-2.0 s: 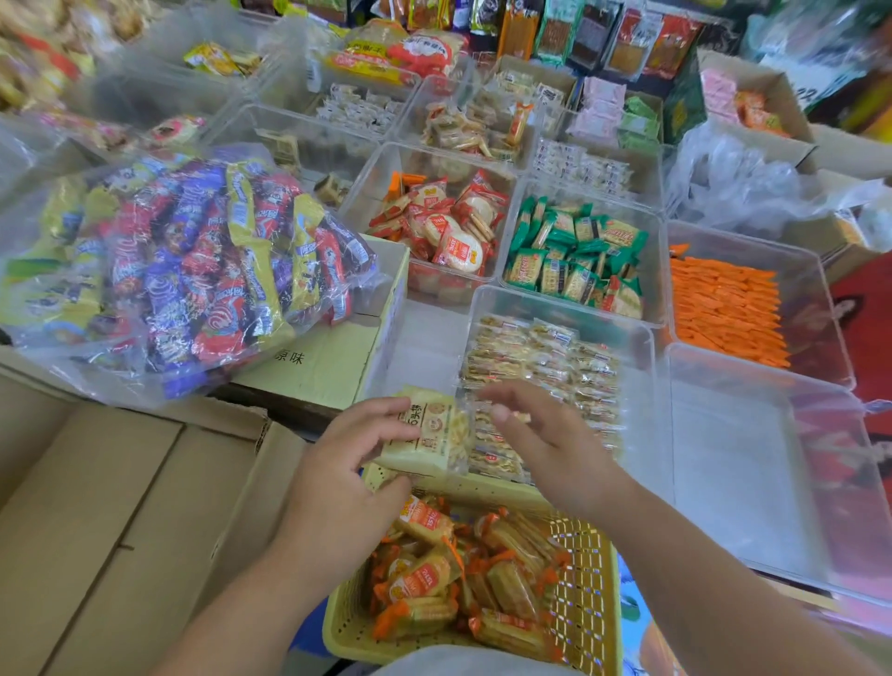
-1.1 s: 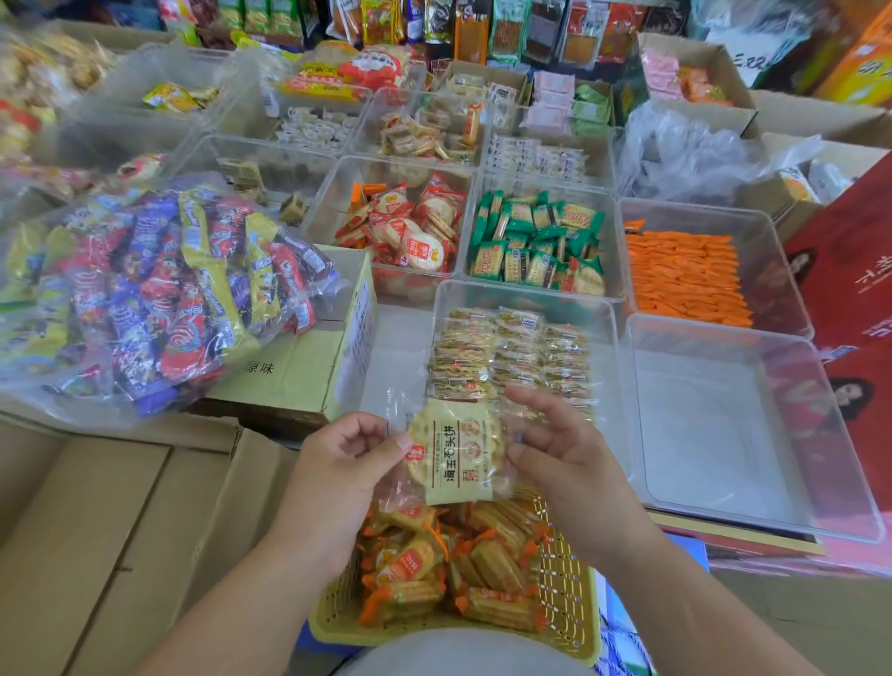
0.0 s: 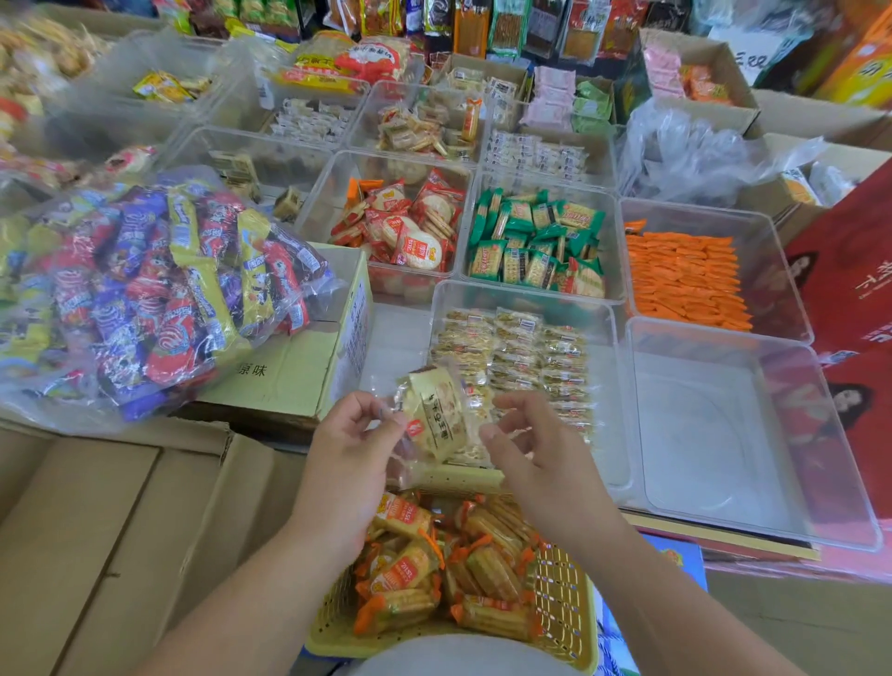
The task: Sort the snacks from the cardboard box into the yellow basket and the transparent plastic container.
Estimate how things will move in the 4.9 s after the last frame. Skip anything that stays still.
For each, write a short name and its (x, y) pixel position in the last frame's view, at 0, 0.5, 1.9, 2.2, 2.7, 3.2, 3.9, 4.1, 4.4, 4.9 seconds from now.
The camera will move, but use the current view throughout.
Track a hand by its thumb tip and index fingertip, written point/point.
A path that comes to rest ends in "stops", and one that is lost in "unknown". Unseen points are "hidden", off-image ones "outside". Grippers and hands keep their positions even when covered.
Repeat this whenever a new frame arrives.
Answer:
beige cracker packet in clear wrapper: (436, 415) (474, 353) (457, 323) (457, 323) hidden hidden hidden hidden hidden hidden
bunch of orange-ended biscuit packets: hidden hidden hidden hidden (441, 559) (424, 562) (540, 613) (681, 675) outside outside
left hand: (399, 417)/(389, 429) (452, 409)/(431, 367) (426, 451)/(401, 404) (433, 569)/(413, 486) (418, 577)/(401, 524) (417, 572)/(407, 508) (546, 634)/(507, 542) (696, 659)/(646, 603) outside/(776, 643) (844, 638)/(802, 618)
right hand: (483, 422)/(490, 400) (526, 335)/(503, 326) (454, 341)/(468, 300) (491, 499)/(494, 494) (465, 571)/(489, 497) (462, 590)/(493, 519) (579, 595)/(568, 546) (742, 671)/(665, 576) outside/(812, 619) (860, 669)/(792, 608)

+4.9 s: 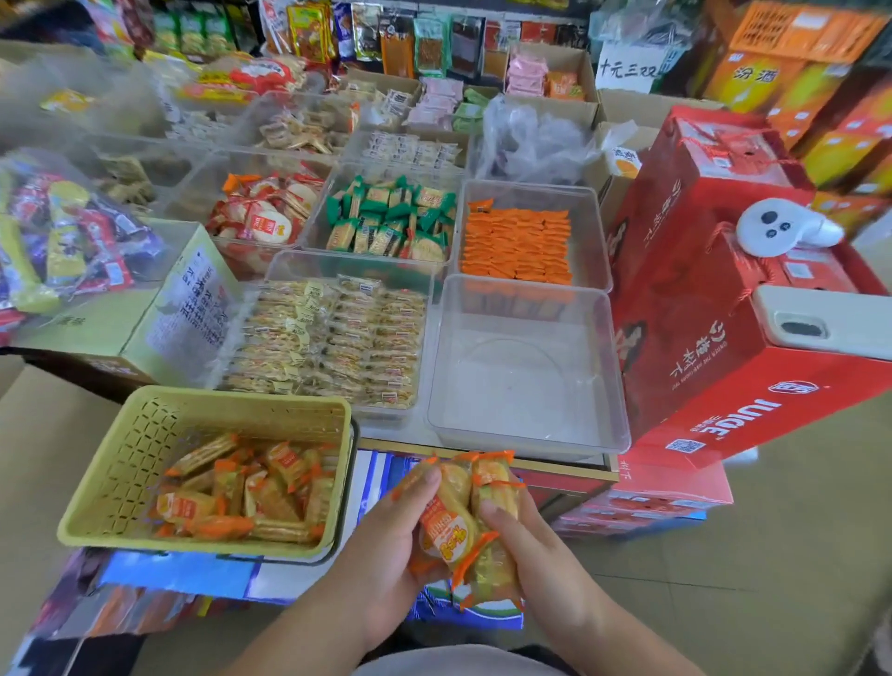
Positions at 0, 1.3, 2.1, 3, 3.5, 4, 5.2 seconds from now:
bunch of orange-ended biscuit packets: (463, 523) (456, 421) (444, 406) (474, 390) (468, 408) (465, 416) (460, 394)
left hand: (452, 467)/(467, 474) (443, 388)/(447, 390) (419, 379)/(429, 377) (450, 400)/(429, 389) (452, 410)/(435, 393) (452, 411)/(432, 395) (355, 434)/(342, 409)
right hand: (471, 493)/(469, 470) (464, 404)/(476, 377) (465, 382)/(465, 373) (486, 362)/(500, 350) (468, 396)/(471, 388) (470, 397)/(466, 380) (475, 408)/(477, 372)

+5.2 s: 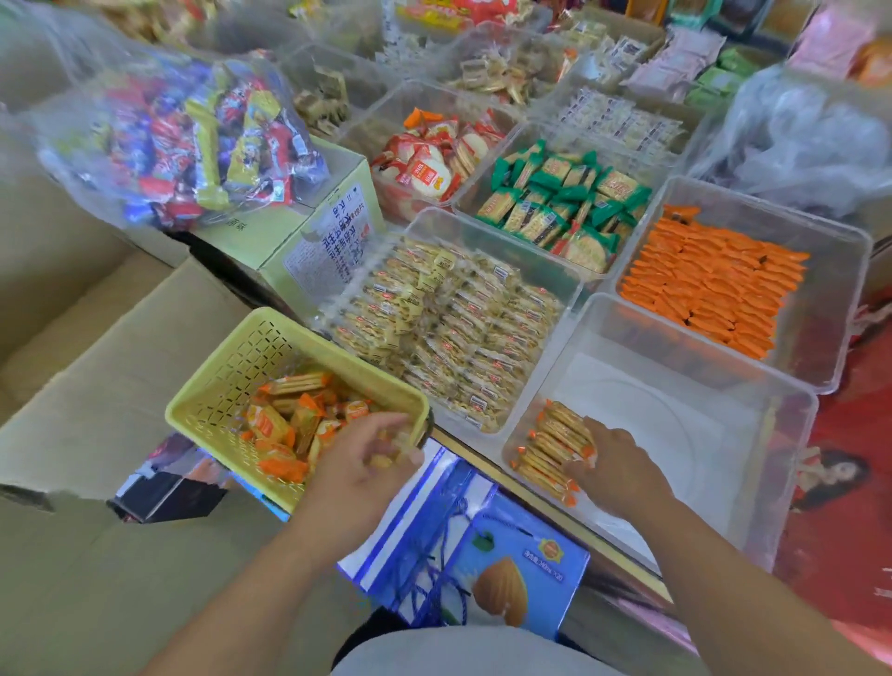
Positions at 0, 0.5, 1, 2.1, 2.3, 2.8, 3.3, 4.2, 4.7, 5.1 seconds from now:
bunch of orange-ended biscuit packets: hidden hidden (321, 441) (307, 458) (309, 467) (279, 448) (392, 444) (555, 482) (583, 466) (637, 459)
left hand: (417, 450)/(413, 418) (298, 430)/(296, 361) (307, 455)/(329, 381) (279, 479)/(312, 418) (271, 496)/(315, 433) (262, 436)/(280, 418) (364, 398)/(390, 406) (517, 428)/(555, 442) (570, 418)/(584, 406) (656, 397)/(661, 427)
right hand: (566, 460)/(586, 417) (394, 473)/(418, 429) (367, 502)/(371, 457) (289, 484)/(344, 482) (282, 496)/(346, 465) (292, 473)/(337, 421) (391, 446)/(399, 421) (583, 449)/(556, 413) (578, 438)/(572, 401) (639, 438)/(619, 417)

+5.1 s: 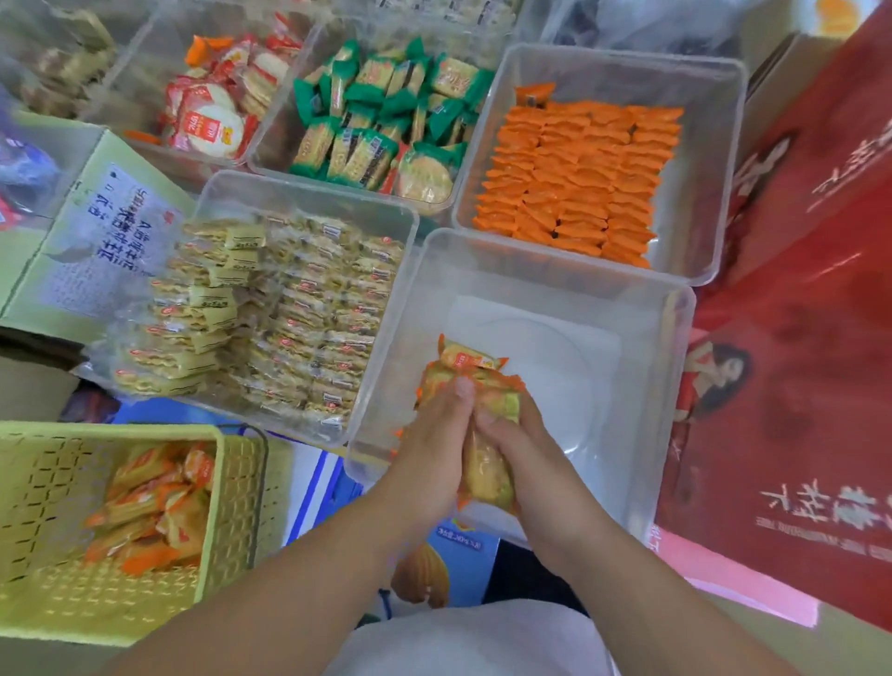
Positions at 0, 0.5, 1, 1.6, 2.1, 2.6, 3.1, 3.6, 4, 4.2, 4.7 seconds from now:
bunch of orange-ended biscuit packets: (481, 439) (567, 420) (564, 416) (561, 418) (557, 414) (538, 381) (452, 339) (454, 343) (450, 342) (451, 344) (448, 352)
left hand: (475, 367)/(511, 388) (478, 408)/(486, 340) (453, 390)/(465, 374) (474, 381)/(464, 374) (467, 384)/(468, 374) (438, 399)/(453, 393) (441, 437)/(445, 403) (414, 452)/(404, 400) (412, 450)/(406, 398) (412, 449)/(407, 399) (406, 463)/(390, 415)
right hand: (474, 417)/(469, 385) (561, 398)/(562, 386) (554, 396)/(558, 382) (554, 392)/(560, 380) (547, 388)/(558, 375) (519, 363)/(547, 347) (430, 366)/(468, 293) (458, 364)/(476, 307) (459, 362)/(474, 311) (456, 364)/(473, 313) (447, 375)/(468, 312)

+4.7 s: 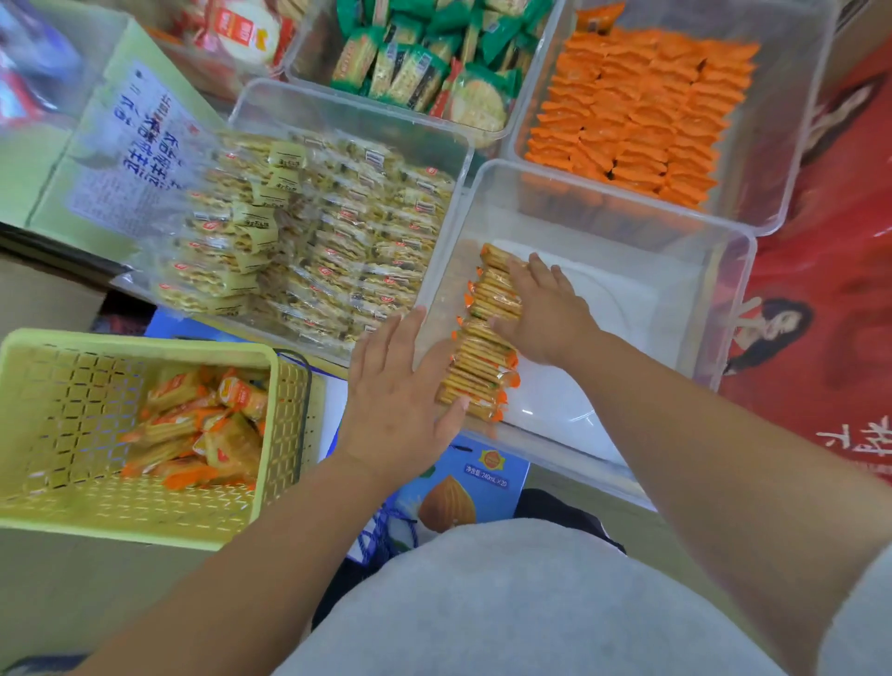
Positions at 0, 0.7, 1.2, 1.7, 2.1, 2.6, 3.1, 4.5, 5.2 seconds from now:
small bunch of orange-ended biscuit packets: hidden hidden (190, 421) (188, 440) (216, 436) (217, 457) (200, 456) (500, 419) (576, 256)
single orange-ended biscuit packet: hidden hidden hidden hidden (219, 419) (215, 425) (185, 415) (446, 319) (528, 317)
left hand: (458, 395)/(440, 349) (184, 448)/(167, 390) (203, 445)/(171, 392) (179, 499)/(207, 400) (208, 487)/(220, 395) (199, 499)/(221, 404) (180, 493)/(211, 416) (457, 327)/(473, 343) (517, 324)/(512, 300)
right hand: (489, 317)/(514, 255) (220, 471)/(232, 399) (254, 476)/(246, 404) (255, 477)/(259, 405) (256, 475)/(260, 405) (247, 477)/(258, 405) (213, 475)/(252, 403) (500, 463)/(493, 372) (572, 276)/(598, 251)

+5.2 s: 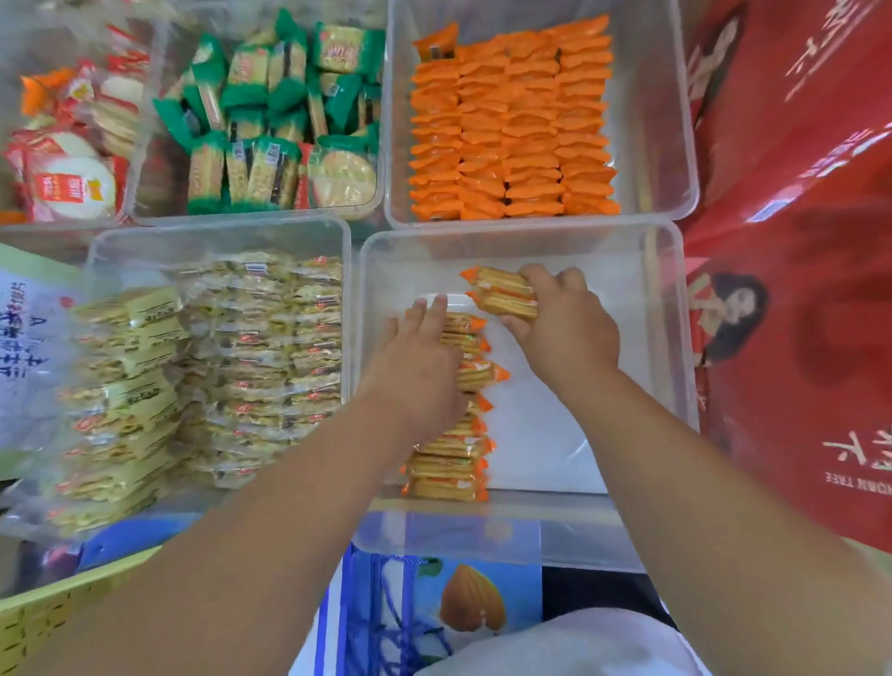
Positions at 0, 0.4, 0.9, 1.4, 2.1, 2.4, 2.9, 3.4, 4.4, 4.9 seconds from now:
small bunch of orange-ended biscuit packets: (502, 293) (480, 299) (461, 297) (446, 296) (443, 296) (449, 297) (440, 296) stops
single orange-ended biscuit packet: (475, 375) (478, 382) (444, 381) (444, 402) (444, 404) (443, 403) (436, 400) (434, 399) (383, 460) (387, 470)
left hand: (465, 390)/(453, 360) (469, 391)/(462, 367) (415, 413)/(405, 388) (423, 431)/(413, 409) (425, 428)/(416, 409) (425, 431)/(416, 408) (421, 418)/(422, 392) (420, 413)/(420, 389) (395, 480)/(398, 471) (395, 491)/(399, 487)
right hand: (505, 315)/(523, 279) (490, 323)/(503, 289) (504, 293)/(511, 279) (452, 311)/(456, 273) (435, 319)/(441, 279) (474, 307)/(475, 310) (432, 364)/(430, 298) (426, 377)/(413, 306) (469, 374)/(460, 380) (468, 332)/(471, 338)

